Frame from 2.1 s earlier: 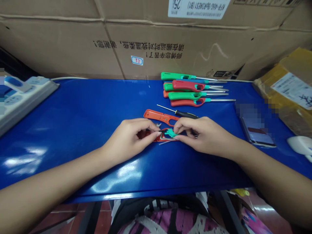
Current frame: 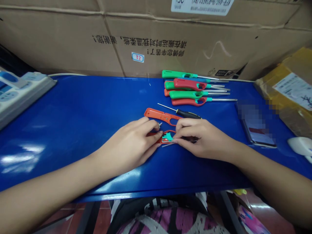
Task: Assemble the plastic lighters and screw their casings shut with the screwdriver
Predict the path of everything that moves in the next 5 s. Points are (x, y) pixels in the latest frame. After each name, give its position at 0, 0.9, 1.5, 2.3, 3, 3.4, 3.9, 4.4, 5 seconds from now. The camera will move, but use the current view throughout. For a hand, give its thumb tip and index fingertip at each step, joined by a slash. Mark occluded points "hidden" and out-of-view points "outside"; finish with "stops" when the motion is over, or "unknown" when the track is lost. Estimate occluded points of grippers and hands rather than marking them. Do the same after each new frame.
orange lighter body with green trigger and metal nozzle: (167, 138) (167, 137) (168, 134) (169, 135) (166, 135) (166, 135) (172, 131) stops
clear lighter gas tank: (156, 125) (156, 125) (156, 125) (156, 125) (156, 125) (149, 126) (159, 131) (159, 134) (159, 134)
left hand: (161, 143)/(161, 138) (162, 145)/(169, 138) (160, 144)/(170, 139) (162, 144)/(168, 141) (157, 135)/(157, 133) (151, 127)/(151, 125) (157, 133)/(163, 131) (160, 136)/(165, 134) (160, 136)/(166, 135)
right hand: (175, 141)/(176, 146) (178, 147)/(175, 146) (184, 139)/(181, 139) (182, 135)/(181, 140) (177, 137)/(175, 137) (178, 144)/(168, 141) (178, 135)/(178, 136) (175, 134)/(175, 136) (175, 134)/(175, 137)

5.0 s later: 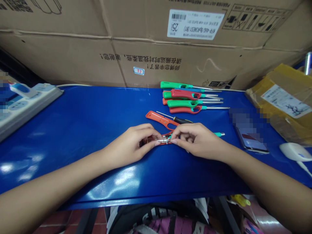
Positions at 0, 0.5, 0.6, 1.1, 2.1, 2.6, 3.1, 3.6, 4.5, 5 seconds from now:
left hand: (158, 142)/(164, 141) (159, 143)/(165, 140) (159, 143)/(165, 140) (159, 143)/(164, 139) (160, 139)/(166, 134) stops
right hand: (172, 140)/(173, 143) (172, 140)/(173, 144) (173, 140)/(173, 143) (173, 138)/(173, 141) (172, 133)/(173, 136) (171, 134)/(171, 136) (170, 135)/(170, 137) (170, 135)/(170, 138) (170, 137)/(171, 139) (170, 135)/(171, 138)

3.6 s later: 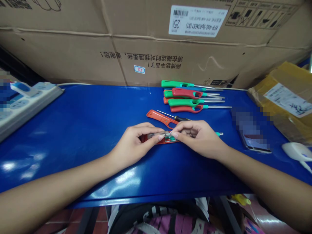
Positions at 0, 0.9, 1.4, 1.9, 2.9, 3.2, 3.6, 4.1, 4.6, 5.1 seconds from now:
orange casing half: (163, 119) (163, 119) (163, 119) (163, 119) (163, 119) (163, 119) (163, 119) (163, 119) (168, 119) (169, 124)
left hand: (164, 137)/(167, 133) (164, 138)/(168, 134) (163, 139)/(167, 135) (160, 139)/(163, 135) (152, 137)/(158, 136) (154, 137)/(157, 137) (155, 139)/(162, 136) (156, 142)/(169, 139) (157, 142)/(169, 136) (153, 130)/(163, 117)
right hand: (172, 135)/(171, 137) (171, 136)/(172, 138) (172, 134)/(172, 137) (175, 131)/(171, 132) (176, 142)/(170, 135) (178, 142)/(171, 135) (191, 136)/(188, 135) (188, 136)/(185, 136) (183, 131)/(179, 130) (183, 121)/(184, 122)

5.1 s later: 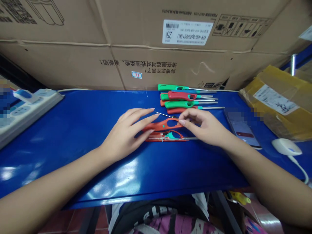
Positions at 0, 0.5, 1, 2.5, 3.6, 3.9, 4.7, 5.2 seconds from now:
orange lighter body with green trigger and metal nozzle: (169, 137) (169, 137) (168, 137) (167, 135) (167, 132) (167, 137) (166, 135) (158, 131)
orange casing half: (164, 125) (168, 131) (168, 135) (167, 134) hidden hidden hidden hidden
left hand: (150, 131)/(159, 119) (154, 140)/(160, 128) (156, 142)/(160, 132) (157, 139)/(159, 133) (158, 130)/(162, 128) (161, 144)/(164, 134) (158, 142)/(162, 135) (151, 134)/(155, 129)
right hand: (178, 122)/(179, 123) (174, 135)/(171, 120) (174, 141)/(170, 132) (171, 137)/(170, 135) (176, 138)/(168, 130) (175, 141)/(168, 137) (173, 136)/(173, 137) (186, 128)/(181, 122)

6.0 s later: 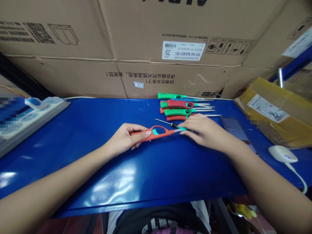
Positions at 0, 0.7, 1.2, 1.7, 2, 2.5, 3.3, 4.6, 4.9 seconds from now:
orange lighter body with green trigger and metal nozzle: (156, 133) (159, 142) (158, 140) (160, 136) (163, 137) (162, 139) (170, 138) (168, 145) (168, 146)
black and yellow screwdriver: (175, 126) (175, 126) (175, 126) (175, 126) (175, 126) (175, 126) (175, 126) (168, 122) (160, 116)
left hand: (154, 133)/(153, 136) (159, 143)/(157, 147) (157, 138)/(156, 145) (156, 142)/(161, 135) (157, 144)/(157, 133) (159, 147)/(157, 139) (160, 145)/(159, 131) (153, 148)/(156, 139) (154, 150)/(157, 143)
right hand: (181, 133)/(178, 130) (173, 146)/(172, 145) (174, 142)/(168, 139) (174, 140)/(170, 137) (177, 136)/(174, 133) (176, 138)/(174, 135) (178, 137)/(177, 139) (171, 126)/(175, 128) (161, 120)/(167, 124)

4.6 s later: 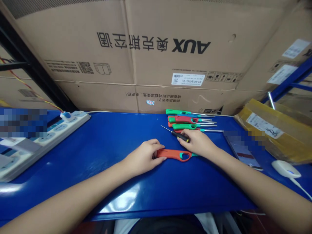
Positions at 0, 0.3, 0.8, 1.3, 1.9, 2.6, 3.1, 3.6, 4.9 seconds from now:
orange lighter body with green trigger and metal nozzle: (178, 155) (179, 156) (180, 156) (187, 159) stops
black and yellow screwdriver: (177, 135) (170, 129) (170, 129) (188, 129) (190, 133) (194, 132) (193, 132) (193, 132) (190, 132)
left hand: (165, 158)/(167, 150) (166, 160)/(168, 154) (168, 161)/(169, 153) (174, 165)/(175, 157) (167, 146)/(170, 149) (169, 147)/(170, 147) (169, 147)/(169, 146) (169, 147)/(169, 146) (167, 142)/(166, 141)
right hand: (179, 139)/(182, 140) (171, 133)/(176, 137) (170, 132)/(173, 133) (193, 120)/(195, 128) (196, 126)/(195, 130) (201, 124)/(202, 129) (200, 124)/(202, 130) (201, 123)/(202, 129) (197, 123)/(199, 128)

